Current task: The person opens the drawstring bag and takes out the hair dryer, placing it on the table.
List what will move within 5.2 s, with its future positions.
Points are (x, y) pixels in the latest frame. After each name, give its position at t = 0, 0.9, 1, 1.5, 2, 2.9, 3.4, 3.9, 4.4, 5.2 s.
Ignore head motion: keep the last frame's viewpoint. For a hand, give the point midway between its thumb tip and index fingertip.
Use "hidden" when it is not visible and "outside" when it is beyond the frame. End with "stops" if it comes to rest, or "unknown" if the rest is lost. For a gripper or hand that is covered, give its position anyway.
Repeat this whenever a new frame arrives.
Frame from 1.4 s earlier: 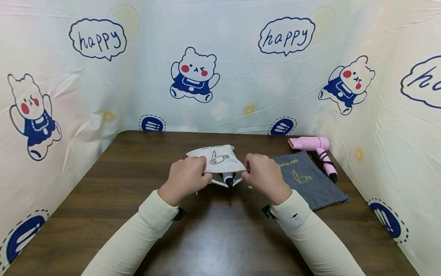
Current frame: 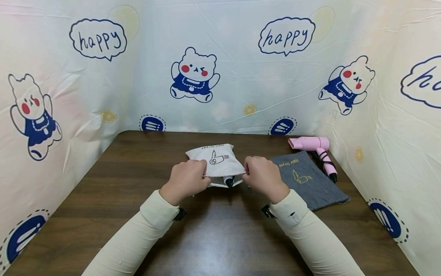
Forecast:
white drawstring bag: (217, 160) (218, 161) (218, 161) (217, 162) (217, 163) (217, 169) (217, 170) (218, 170) (218, 170) (213, 171)
white hair dryer with black cord: (229, 180) (230, 181) (230, 181) (230, 182) (231, 183) (232, 191) (232, 192) (232, 192) (232, 191) (237, 184)
left hand: (196, 178) (195, 179) (195, 179) (194, 183) (194, 187) (195, 197) (192, 191) (191, 155) (188, 152) (174, 160)
right hand: (240, 175) (242, 175) (242, 175) (243, 176) (242, 176) (243, 186) (240, 190) (227, 205) (230, 200) (234, 191)

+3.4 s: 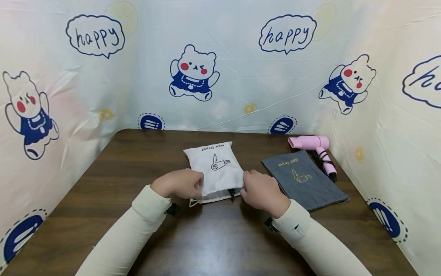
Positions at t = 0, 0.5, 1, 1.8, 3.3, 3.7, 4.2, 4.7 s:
white hair dryer with black cord: (232, 192) (232, 192) (232, 190) (236, 184) (238, 182) (239, 183) (242, 179) (240, 174)
left hand: (191, 191) (190, 154) (187, 151) (173, 159) (171, 162) (171, 161) (177, 156) (174, 159)
right hand: (240, 189) (227, 205) (230, 200) (233, 191) (236, 189) (238, 191) (238, 185) (236, 177)

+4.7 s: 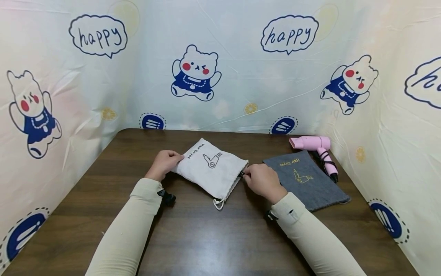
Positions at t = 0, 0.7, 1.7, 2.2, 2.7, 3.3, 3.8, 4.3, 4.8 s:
right hand: (237, 177) (241, 177) (243, 180) (244, 181) (247, 181) (249, 181) (251, 181) (254, 181) (248, 180)

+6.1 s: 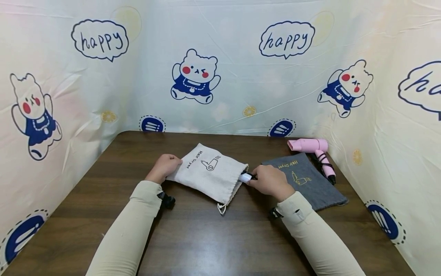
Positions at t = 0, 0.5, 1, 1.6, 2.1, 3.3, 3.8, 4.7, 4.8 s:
right hand: (243, 182) (244, 183) (240, 182) (242, 183) (245, 184) (245, 181) (248, 183) (252, 185) (252, 186)

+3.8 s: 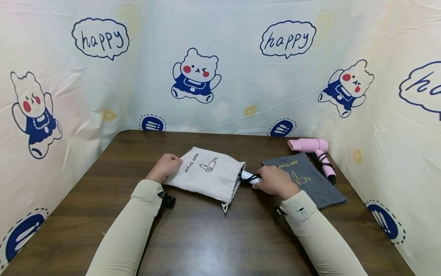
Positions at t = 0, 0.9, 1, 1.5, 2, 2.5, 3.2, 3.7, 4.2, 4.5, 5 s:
white drawstring bag: (206, 173) (206, 174) (206, 174) (202, 173) (200, 172) (200, 172) (198, 172) stops
white hair dryer with black cord: (245, 176) (244, 175) (244, 175) (241, 175) (239, 174) (238, 174) (237, 174) stops
left hand: (174, 162) (172, 162) (172, 162) (169, 160) (166, 161) (167, 159) (163, 160) (162, 160) stops

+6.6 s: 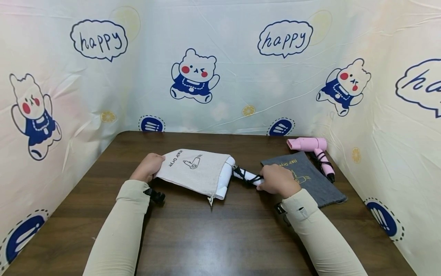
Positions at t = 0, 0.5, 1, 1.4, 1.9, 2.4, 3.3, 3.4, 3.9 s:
white hair dryer with black cord: (232, 173) (232, 173) (231, 173) (231, 173) (231, 173) (233, 171) (241, 162) (242, 161) (246, 155)

